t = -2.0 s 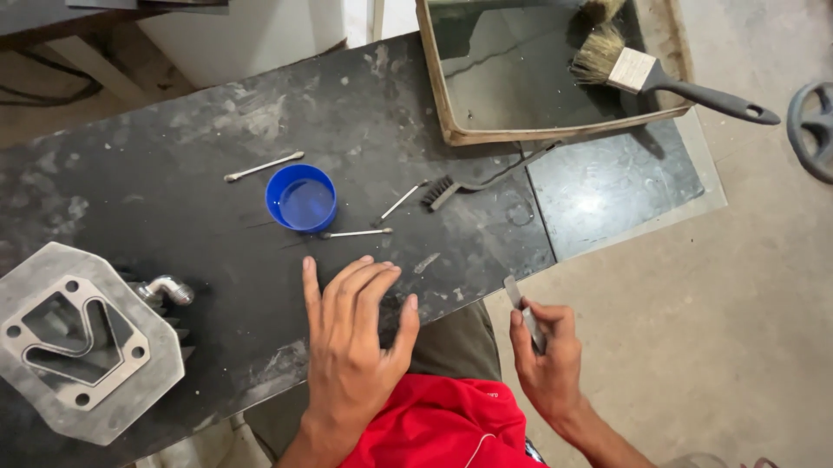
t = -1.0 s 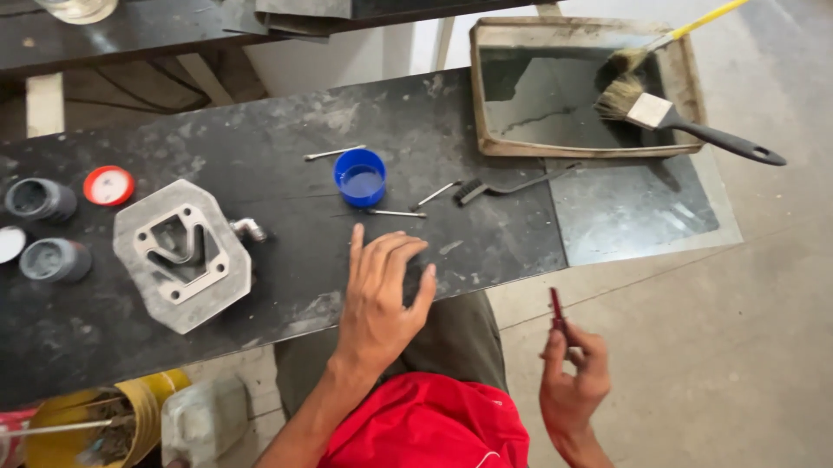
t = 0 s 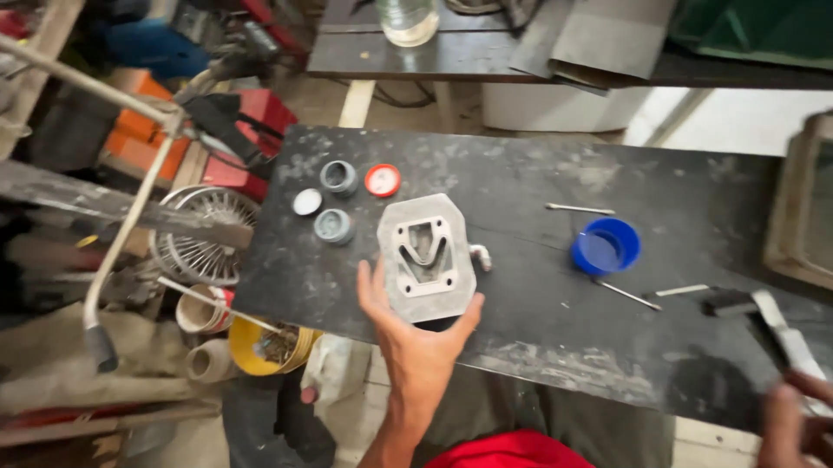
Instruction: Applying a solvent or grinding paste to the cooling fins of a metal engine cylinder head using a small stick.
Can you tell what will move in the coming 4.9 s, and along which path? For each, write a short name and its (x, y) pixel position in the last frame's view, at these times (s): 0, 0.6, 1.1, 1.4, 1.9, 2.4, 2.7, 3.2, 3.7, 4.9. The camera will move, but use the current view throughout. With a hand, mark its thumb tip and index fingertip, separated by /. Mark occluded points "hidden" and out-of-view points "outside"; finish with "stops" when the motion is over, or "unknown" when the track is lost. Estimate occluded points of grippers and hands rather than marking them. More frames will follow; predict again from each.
finned metal cylinder head: (426, 259) (434, 315) (447, 332) (464, 317) (478, 308) (488, 307) (494, 309) (493, 331) (466, 342) (490, 356)
cotton swab: (630, 296) (621, 298) (621, 356) (614, 364) (580, 363) (574, 349) (564, 347) (595, 373) (580, 366) (522, 356)
left hand: (477, 300)/(361, 268) (484, 374)/(367, 307) (507, 370)/(408, 293) (520, 348)/(428, 271) (544, 331)/(457, 251) (555, 328)/(470, 247) (557, 327)/(474, 248) (544, 387)/(488, 292) (509, 407)/(436, 320) (482, 401)/(489, 343)
right hand: (768, 389)/(774, 378) (636, 308)/(640, 300) (646, 369)/(645, 362) (613, 380)/(621, 372) (593, 370)/(628, 348) (580, 363)/(620, 363) (559, 354)/(576, 353) (616, 383)/(636, 385) (588, 376)/(606, 370) (522, 372)/(534, 367)

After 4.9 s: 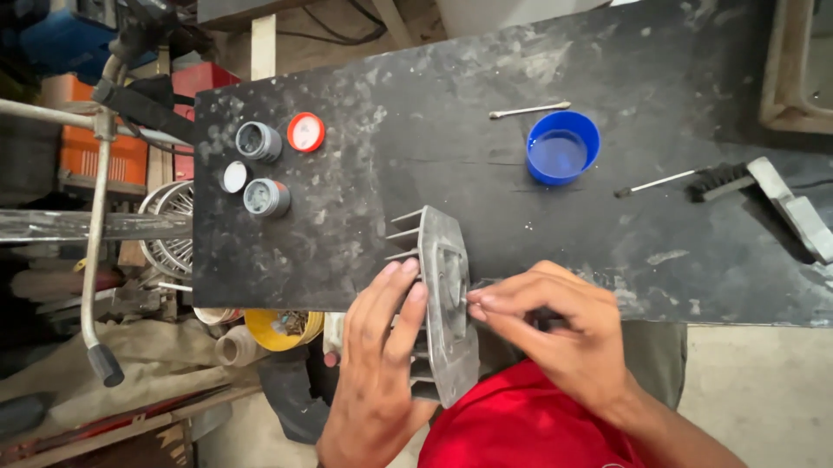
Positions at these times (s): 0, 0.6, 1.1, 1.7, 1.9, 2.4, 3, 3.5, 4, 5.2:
cotton swab: (466, 300) (468, 286) (473, 286) (479, 289) (474, 288) (474, 285) (472, 287) (477, 278) (489, 277) (472, 287)
left hand: (438, 354)/(421, 296) (454, 342)/(416, 285) (450, 341)/(427, 286) (459, 338)/(433, 285) (465, 343)/(431, 284) (460, 337)/(428, 282) (439, 343)/(427, 282) (447, 343)/(429, 283) (453, 341)/(427, 282) (457, 339)/(428, 281)
right hand: (474, 316)/(483, 309) (479, 293)/(489, 294) (477, 293)/(488, 291) (487, 291)/(503, 286) (478, 300)/(491, 302) (479, 302)/(491, 297) (480, 298)/(489, 290) (481, 293)/(494, 286) (502, 282)/(519, 278) (480, 299)/(492, 298)

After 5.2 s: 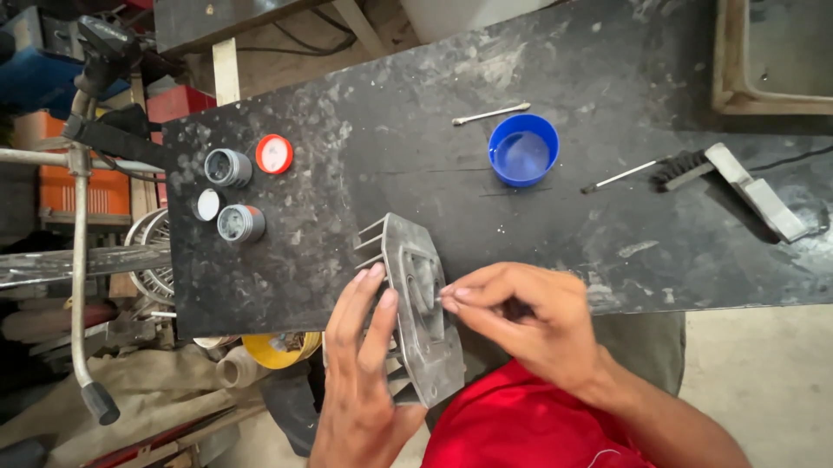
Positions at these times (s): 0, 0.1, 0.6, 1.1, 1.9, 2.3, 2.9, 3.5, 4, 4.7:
cotton swab: (440, 299) (439, 304) (437, 297) (438, 297) (447, 296) (535, 153) (543, 156) (450, 292) (441, 294) (431, 302)
left hand: (433, 351)/(391, 300) (424, 361)/(392, 301) (445, 383)/(403, 301) (456, 377)/(403, 303) (451, 364)/(401, 300) (454, 368)/(401, 302) (445, 371)/(400, 298) (455, 364)/(392, 294) (455, 361)/(395, 293) (457, 369)/(387, 292)
right hand: (450, 311)/(460, 309) (449, 307)/(464, 303) (447, 305)/(459, 305) (447, 306)/(466, 307) (457, 295)/(475, 296) (549, 160)/(560, 155) (570, 146)/(589, 151) (466, 288)/(483, 285) (444, 306)/(449, 298) (440, 308)/(441, 298)

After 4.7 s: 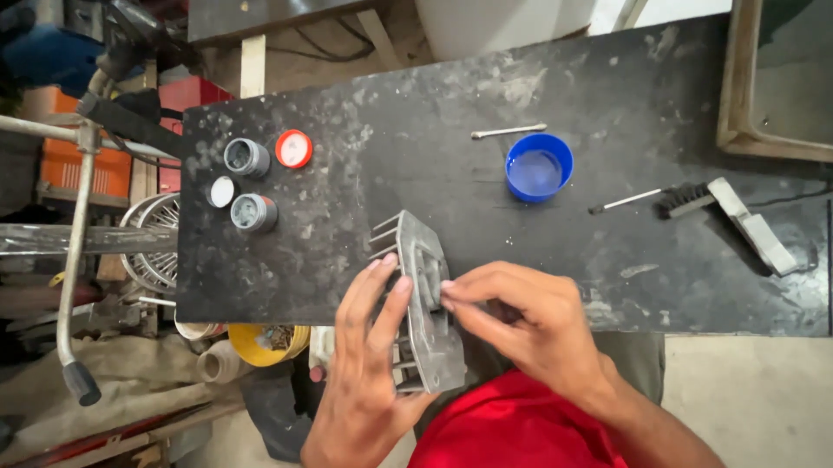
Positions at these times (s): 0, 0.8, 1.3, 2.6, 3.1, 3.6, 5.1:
cotton swab: (441, 299) (445, 305) (470, 271) (449, 298) (441, 302) (442, 300) (443, 295)
right hand: (450, 305)/(452, 295) (454, 310)/(460, 307) (492, 269)/(502, 261) (465, 296)/(468, 293) (447, 308)/(448, 300) (448, 305)/(454, 301) (450, 299)/(469, 298)

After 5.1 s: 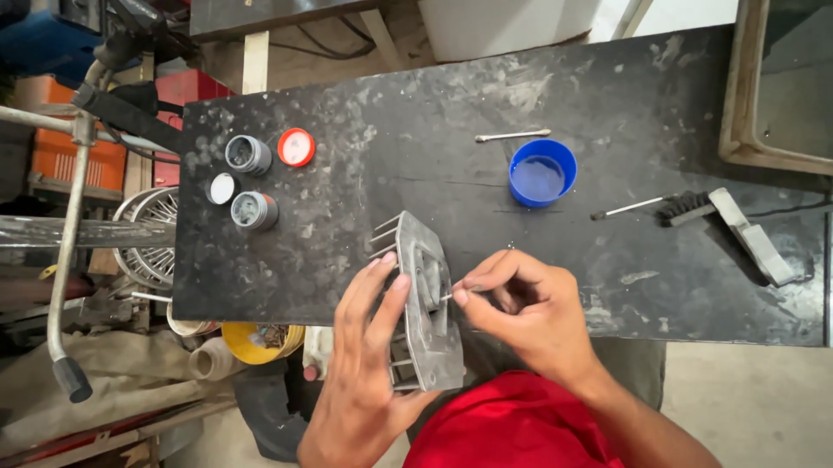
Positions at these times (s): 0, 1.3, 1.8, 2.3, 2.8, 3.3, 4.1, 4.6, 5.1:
right hand: (454, 301)/(474, 302) (447, 302)/(461, 301) (450, 297)/(468, 296) (450, 298)/(465, 297) (449, 294)/(470, 296) (454, 296)/(450, 283) (456, 294)/(447, 277) (445, 304)/(456, 298) (458, 296)/(453, 284)

